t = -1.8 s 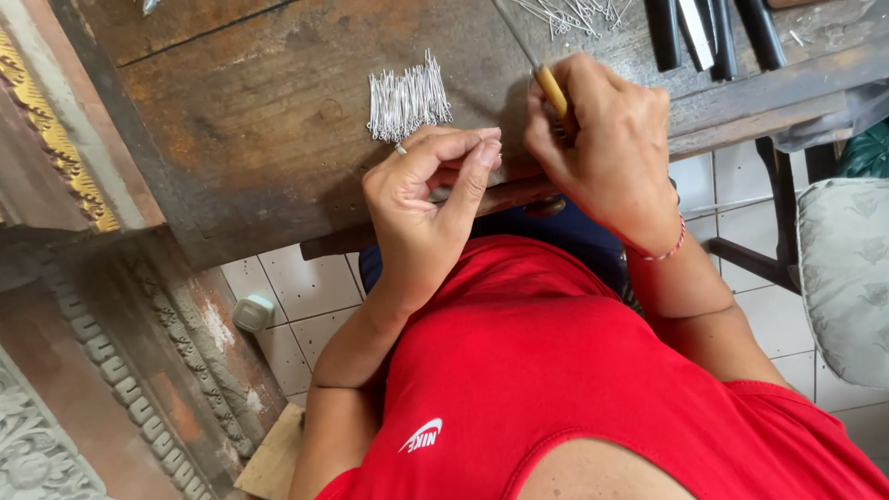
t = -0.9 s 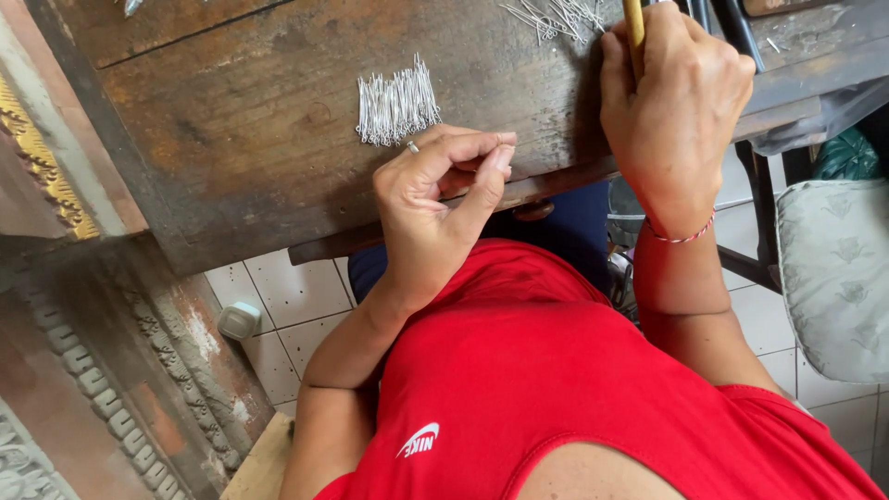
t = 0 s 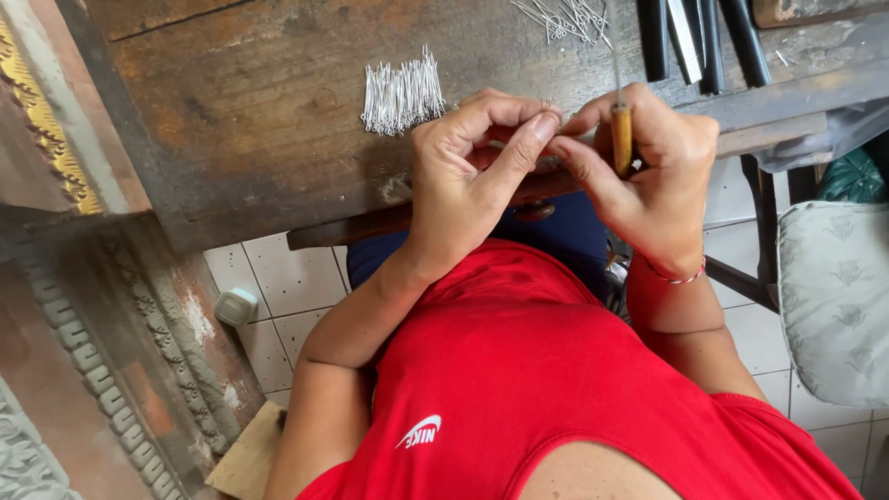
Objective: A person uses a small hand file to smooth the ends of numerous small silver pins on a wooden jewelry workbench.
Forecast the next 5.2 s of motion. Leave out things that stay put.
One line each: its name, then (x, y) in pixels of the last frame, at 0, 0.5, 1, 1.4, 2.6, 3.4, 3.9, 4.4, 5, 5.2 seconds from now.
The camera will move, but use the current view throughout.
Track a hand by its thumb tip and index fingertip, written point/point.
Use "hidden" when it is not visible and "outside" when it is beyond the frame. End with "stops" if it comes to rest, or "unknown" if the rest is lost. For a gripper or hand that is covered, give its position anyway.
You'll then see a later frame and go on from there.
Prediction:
small hand file with wooden handle: (621, 118) (612, 127) (598, 121) (545, 172) (543, 158) (529, 193) (532, 166) (467, 225) (467, 243) (482, 229)
small silver eye pins: (553, 118) (540, 142) (532, 162) (481, 163) (495, 194) (458, 181) (481, 203) (409, 228) (417, 239) (418, 239)
left hand: (548, 121)/(555, 123) (538, 157)/(535, 151) (521, 175)/(526, 175) (473, 171)/(476, 173) (495, 211)/(489, 203) (449, 191)/(454, 194) (476, 215)/(467, 216) (404, 235)/(408, 242) (412, 245)/(413, 249) (415, 246)/(416, 252)
right hand: (549, 134)/(579, 139) (547, 141)/(548, 113) (543, 148)/(542, 137) (546, 204)/(534, 147) (502, 183)/(560, 197) (528, 216)/(515, 171) (491, 194)/(510, 199) (478, 243)/(458, 204) (477, 259)/(453, 229) (486, 241)/(470, 209)

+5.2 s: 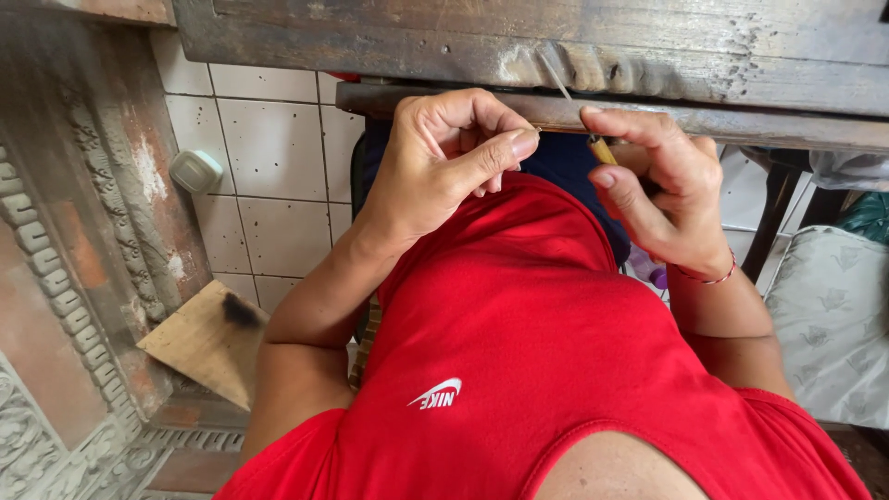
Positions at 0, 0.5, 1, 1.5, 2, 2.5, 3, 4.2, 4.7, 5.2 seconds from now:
small hand file with wooden handle: (597, 146) (607, 131) (565, 140) (526, 98) (557, 129) (561, 133) (593, 155) (574, 135) (564, 141) (571, 125)
small silver eye pins: (536, 132) (524, 118) (505, 87) (503, 86) (508, 85) (508, 85) (539, 179) (513, 94) (512, 88) (513, 86)
left hand: (532, 139)/(523, 149) (518, 127)/(515, 134) (501, 99)/(505, 101) (500, 100)/(504, 93) (502, 96)/(507, 104) (504, 96)/(508, 101) (538, 186)/(536, 184) (509, 108)/(515, 107) (509, 100)/(510, 111) (508, 100)/(512, 105)
right hand: (596, 162)/(592, 116) (600, 146)/(601, 101) (571, 161)/(562, 126) (548, 123)/(521, 87) (566, 148)/(550, 119) (565, 157)/(557, 116) (544, 177)/(537, 170) (566, 160)/(578, 103) (566, 163)/(561, 129) (575, 153)/(568, 115)

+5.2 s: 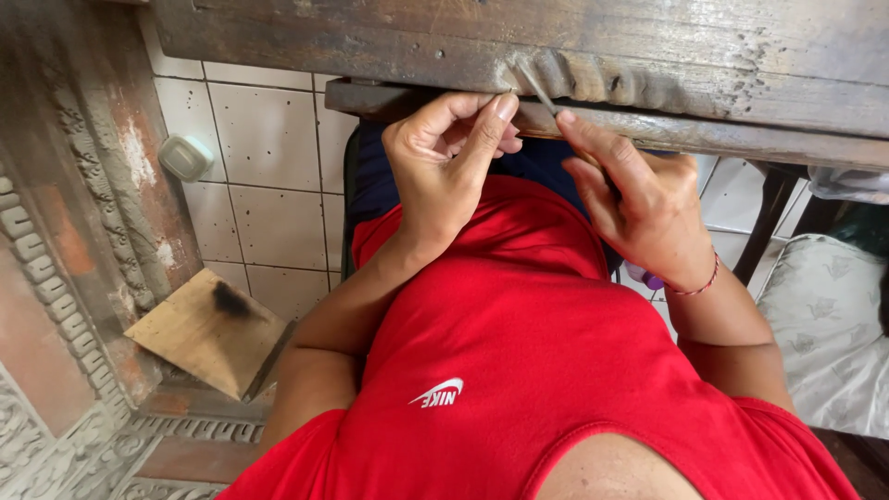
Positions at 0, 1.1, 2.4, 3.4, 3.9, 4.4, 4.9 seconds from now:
small hand file with wooden handle: (571, 132) (571, 142) (612, 101) (597, 112) (570, 146) (573, 159) (578, 148)
small silver eye pins: (511, 92) hidden (550, 139) (524, 117) (511, 97) (525, 126) (503, 101)
left hand: (506, 106)/(510, 111) (512, 112)/(509, 96) (543, 159)/(547, 146) (514, 130)/(520, 130) (512, 115)/(506, 110) (522, 132)/(519, 141) (500, 111)/(498, 114)
right hand: (574, 161)/(568, 122) (580, 166)/(571, 129) (556, 135)/(561, 141) (561, 139)/(563, 91) (568, 171)/(566, 127) (576, 180)/(563, 138) (574, 166)/(574, 123)

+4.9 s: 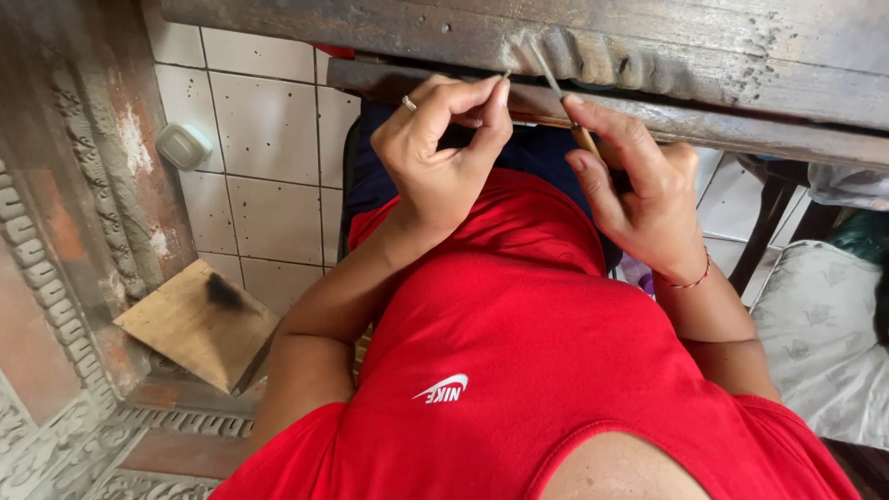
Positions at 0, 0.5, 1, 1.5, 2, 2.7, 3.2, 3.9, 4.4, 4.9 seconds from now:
small hand file with wooden handle: (581, 132) (560, 137) (547, 120) (566, 86) (538, 110) (582, 124) (544, 122) (557, 78) outside outside
small silver eye pins: (506, 76) (505, 74) (501, 74) (502, 74) (501, 72) hidden hidden hidden outside outside
left hand: (503, 87)/(500, 90) (504, 85)/(502, 88) (503, 77)/(501, 88) (503, 86)/(495, 85) (503, 84)/(497, 87) (499, 64)/(499, 103) (499, 66)/(504, 95) (504, 51)/(501, 93) outside outside
right hand: (576, 152)/(577, 106) (559, 164)/(556, 122) (555, 148)/(545, 109) (568, 115)/(568, 68) (552, 135)/(536, 100) (584, 147)/(579, 107) (562, 142)/(543, 104) (561, 120)/(563, 56) outside outside

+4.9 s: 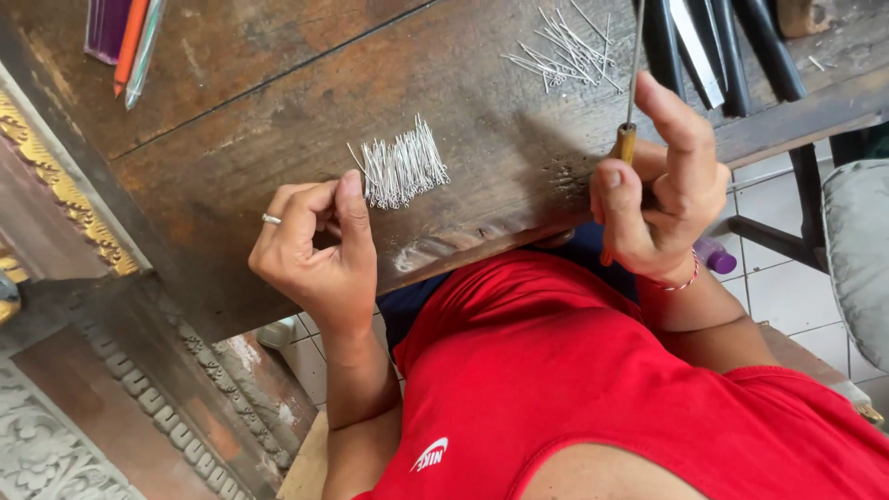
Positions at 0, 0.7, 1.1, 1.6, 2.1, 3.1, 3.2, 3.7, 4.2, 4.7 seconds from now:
small hand file with wooden handle: (626, 136) (622, 143) (641, 160) (652, 184) (591, 154) (614, 187) (617, 186) (650, 130) (620, 128) (622, 135)
small silver eye pins: (356, 158) (362, 183) (362, 183) (362, 183) hidden hidden hidden hidden hidden hidden
left hand: (348, 171)/(355, 200) (335, 214)/(353, 229) (293, 287)/(342, 250) (287, 249)/(339, 207) (384, 192)/(384, 168) (484, 42)/(483, 71) (487, 51)/(485, 76) (516, 87)/(506, 86) (536, 145)/(533, 151) (523, 134)/(522, 131)
right hand: (617, 159)/(654, 80) (606, 165)/(633, 116) (628, 179)/(651, 133) (626, 201)/(661, 152) (578, 169)/(599, 126) (598, 196)/(626, 152) (601, 196)/(631, 153) (590, 141)/(617, 94) (578, 136)/(583, 108) (578, 138)/(571, 144)

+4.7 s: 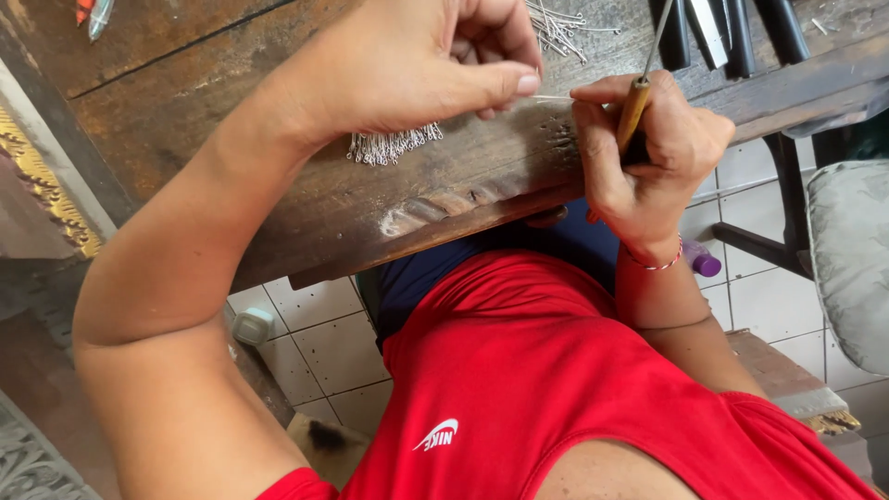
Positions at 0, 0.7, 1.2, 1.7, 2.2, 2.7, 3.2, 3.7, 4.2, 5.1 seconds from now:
small hand file with wooden handle: (639, 90) (615, 77) (578, 99) (729, 104) (619, 210) (552, 240) (555, 202) (545, 213) (539, 260) (519, 266)
small silver eye pins: (553, 97) (565, 76) (549, 91) (646, 140) (491, 239) (492, 260) (511, 259) (489, 254) (473, 271) (474, 272)
left hand: (536, 85)/(535, 82) (560, 80)/(580, 60) (529, 87)/(538, 95) (662, 166)/(664, 131) (491, 243)/(497, 232) (497, 271)/(492, 265) (512, 277)/(504, 271) (487, 271)/(489, 266) (466, 278)/(469, 282) (469, 280)/(471, 282)
right hand: (591, 95)/(584, 101) (570, 84)/(577, 95) (559, 103)/(551, 96) (657, 152)/(639, 162) (542, 244)/(552, 195) (500, 278)/(494, 215) (514, 235)/(531, 248) (508, 243)/(502, 233) (546, 285)/(527, 241) (527, 286)/(501, 252)

